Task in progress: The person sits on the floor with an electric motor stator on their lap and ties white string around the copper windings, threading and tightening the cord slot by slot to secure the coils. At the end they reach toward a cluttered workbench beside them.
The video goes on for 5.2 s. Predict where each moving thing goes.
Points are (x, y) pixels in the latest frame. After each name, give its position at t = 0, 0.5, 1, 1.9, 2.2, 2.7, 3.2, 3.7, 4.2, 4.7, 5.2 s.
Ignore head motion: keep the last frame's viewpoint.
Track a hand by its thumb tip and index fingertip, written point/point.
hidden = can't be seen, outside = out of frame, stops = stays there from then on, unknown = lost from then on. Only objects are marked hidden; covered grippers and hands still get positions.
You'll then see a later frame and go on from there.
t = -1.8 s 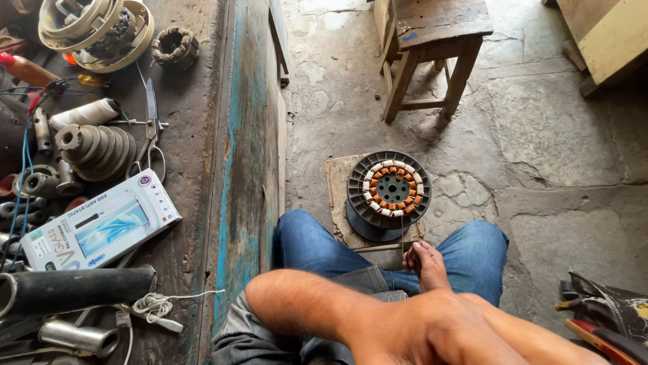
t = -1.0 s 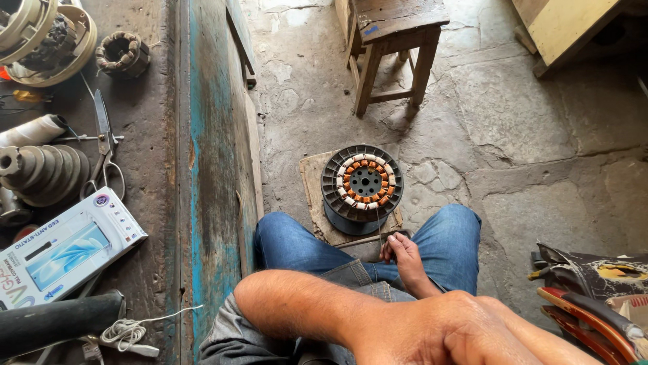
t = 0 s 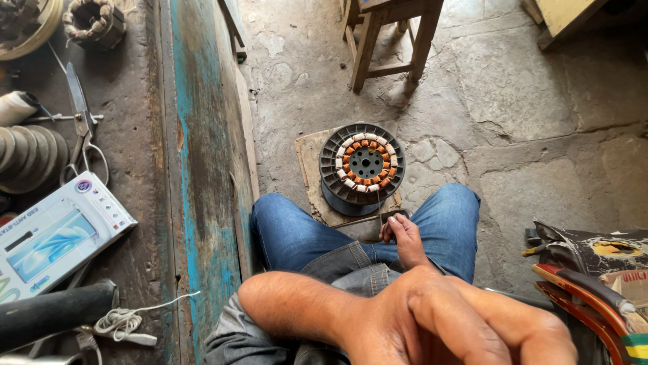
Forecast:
white string: (380, 208) (381, 209) (383, 209) (375, 204) (407, 213) (417, 224) (431, 213) (403, 228) stops
left hand: outside outside outside/(592, 361) (463, 268)/(466, 210) (404, 244)/(399, 214) (408, 237)/(398, 233) (386, 198)/(384, 183) (376, 194)/(380, 185) (381, 189)/(374, 184) (371, 189)/(375, 181) (379, 192)/(381, 186)
right hand: (390, 215)/(388, 230) (391, 216)/(389, 229) (396, 216)/(394, 231) (413, 224)/(402, 222) (456, 213)/(440, 218) (462, 221)/(453, 225) (517, 242)/(508, 257) (451, 252)/(459, 271) (451, 243)/(453, 264) (460, 234)/(457, 251) (439, 235)/(442, 248)

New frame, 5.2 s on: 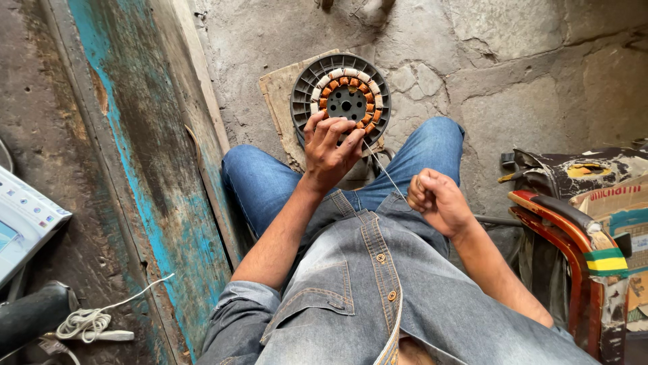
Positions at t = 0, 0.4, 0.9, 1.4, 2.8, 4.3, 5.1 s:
white string: (387, 173) (395, 186) (389, 154) (408, 155) (400, 136) (374, 116) (380, 118)
left hand: (361, 137)/(362, 131) (392, 179)/(394, 159) (386, 178)/(380, 174) (379, 180)/(378, 181) (353, 152)/(352, 152) (366, 149)/(363, 148) (365, 147)/(358, 147)
right hand: (424, 176)/(426, 189) (405, 202)/(402, 201) (412, 162)/(409, 159) (414, 146)/(412, 136) (385, 121)/(383, 116) (366, 109)/(360, 104) (367, 113)/(365, 107)

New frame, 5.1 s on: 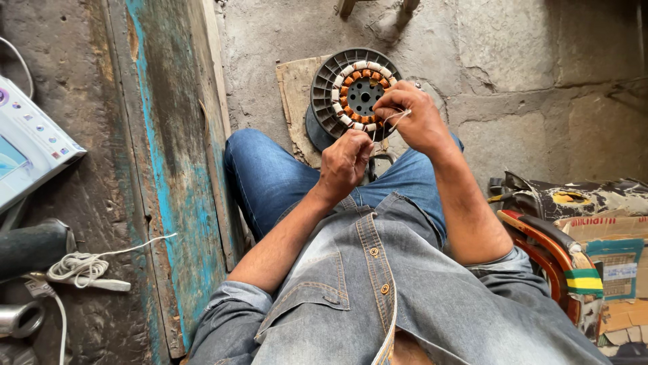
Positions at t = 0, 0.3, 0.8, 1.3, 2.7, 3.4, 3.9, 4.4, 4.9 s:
white string: (391, 119) (393, 123) (386, 122) (390, 126) (386, 126) (384, 121) (404, 100) (396, 166) (405, 158)
left hand: (373, 144)/(367, 143) (371, 143)/(366, 142) (362, 138)/(360, 137) (368, 140)/(368, 141) (374, 146)/(373, 139) (360, 140)/(376, 130) (390, 107)/(408, 67) (367, 93)/(371, 80) (371, 134)/(375, 119)
right hand: (378, 112)/(377, 107) (378, 122)/(377, 115) (376, 116)/(376, 99) (406, 136)/(407, 132) (375, 140)/(378, 134) (375, 139)/(375, 135) (391, 176)/(389, 171) (443, 219)/(438, 216) (454, 214)/(450, 208)

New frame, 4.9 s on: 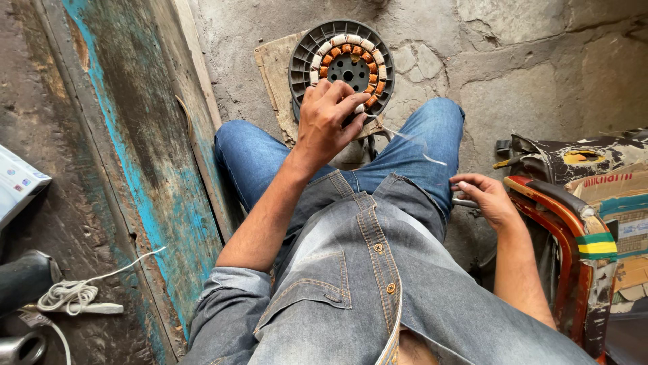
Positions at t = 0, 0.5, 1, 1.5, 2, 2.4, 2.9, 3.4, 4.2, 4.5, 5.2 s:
white string: (401, 136) (360, 135) (370, 134) (392, 136) (365, 144) (390, 148) (369, 135) (369, 134) (388, 160) (374, 163) (372, 153)
left hand: (363, 114)/(365, 97) (359, 115)/(359, 106) (357, 127)/(358, 106) (356, 136)/(353, 108) (356, 130)/(350, 105) (352, 125)/(351, 106) (350, 117)/(360, 105) (355, 123)/(360, 111) (362, 156)/(364, 140) (365, 158)/(365, 145) (355, 156)/(353, 152)
right hand: (460, 185)/(455, 178) (365, 139)/(367, 128) (365, 146)/(368, 133) (403, 161)/(372, 162) (367, 162)/(373, 169) (393, 157)/(398, 175) (406, 121)/(405, 149) (401, 130)/(388, 148) (378, 167)/(375, 160) (399, 159)/(385, 159) (390, 157)/(380, 152)

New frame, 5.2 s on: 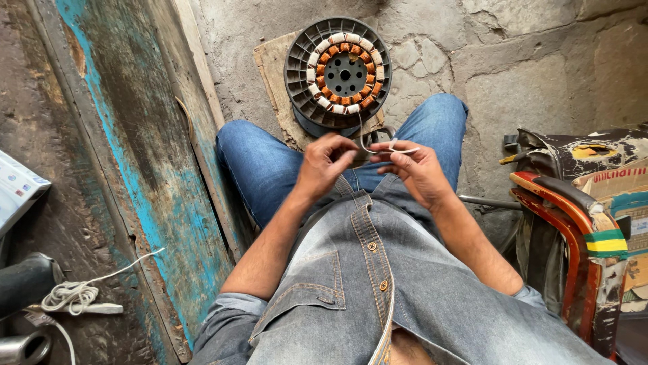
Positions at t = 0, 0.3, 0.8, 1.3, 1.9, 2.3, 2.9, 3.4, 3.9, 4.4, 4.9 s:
white string: (373, 151) (366, 133) (366, 136) (361, 136) (382, 146) (376, 135) (414, 119) (408, 97) (399, 90) (405, 69) (395, 114)
left hand: (356, 154)/(354, 150) (346, 157)/(349, 148) (363, 162)/(363, 154) (350, 143)/(352, 142) (358, 148)/(358, 150) (356, 149)/(361, 151) (375, 170)/(358, 179) (351, 143)/(341, 154) (350, 143)/(343, 151) stops
right hand: (391, 155)/(381, 150) (394, 155)/(397, 156) (371, 151)/(371, 144) (370, 154)/(367, 149) (366, 145)/(366, 139) (376, 135)/(375, 129) (392, 97)/(388, 93) (379, 90)/(373, 82) (370, 90)/(368, 85) (382, 98)/(376, 76) (396, 138)/(379, 133)

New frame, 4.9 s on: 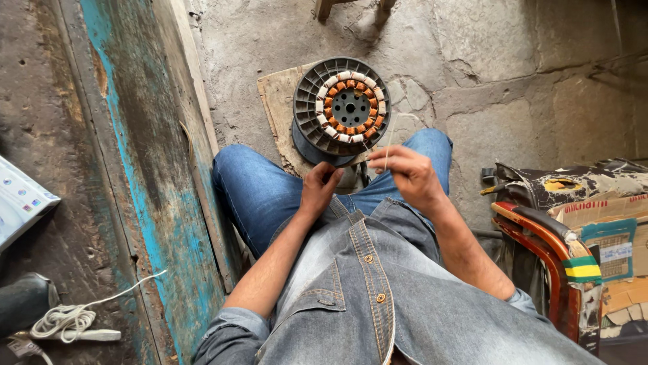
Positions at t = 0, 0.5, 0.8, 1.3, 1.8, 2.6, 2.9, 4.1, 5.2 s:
white string: (389, 145) (375, 146) (384, 127) (369, 149) (379, 137) (395, 159) (397, 163) (378, 163) (379, 166)
left hand: (342, 169)/(335, 175) (372, 167)/(361, 149) (377, 152)/(376, 139) (346, 121)/(346, 105) (387, 141)/(397, 115) (365, 127)/(364, 114) (366, 138)/(368, 130) (367, 140)/(364, 134) (340, 159)/(329, 147)
right hand: (390, 166)/(374, 162) (370, 149)/(368, 141) (374, 153)/(374, 145) (384, 150)/(387, 146) (424, 172)/(424, 171) (451, 200)/(454, 199) (465, 204)/(466, 205) (386, 173)/(388, 163) (380, 197)/(380, 198)

